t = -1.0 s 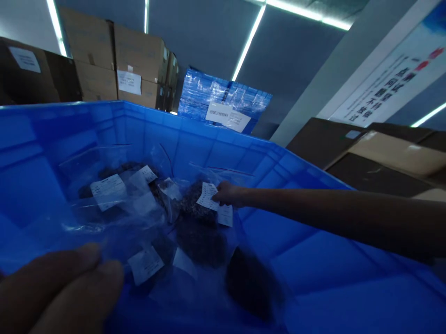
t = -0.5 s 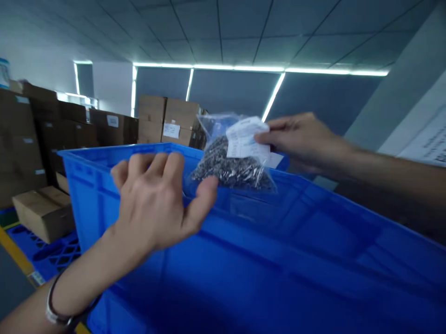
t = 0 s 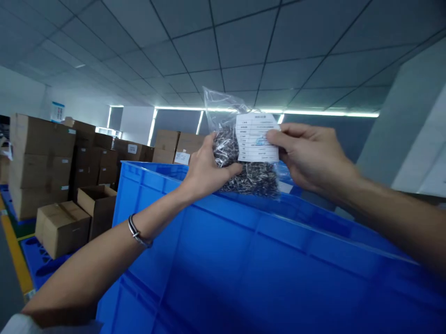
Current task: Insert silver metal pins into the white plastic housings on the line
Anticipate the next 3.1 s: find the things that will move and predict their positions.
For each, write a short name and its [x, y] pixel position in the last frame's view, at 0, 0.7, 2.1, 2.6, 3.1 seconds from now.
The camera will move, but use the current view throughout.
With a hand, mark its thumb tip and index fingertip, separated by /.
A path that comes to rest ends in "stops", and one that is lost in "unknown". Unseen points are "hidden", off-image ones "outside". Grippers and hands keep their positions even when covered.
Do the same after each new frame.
clear labeled bag of silver metal pins: [244, 156] [252, 161] hidden hidden hidden
right hand: [265, 132]/[264, 135] [277, 143]/[277, 140] unknown

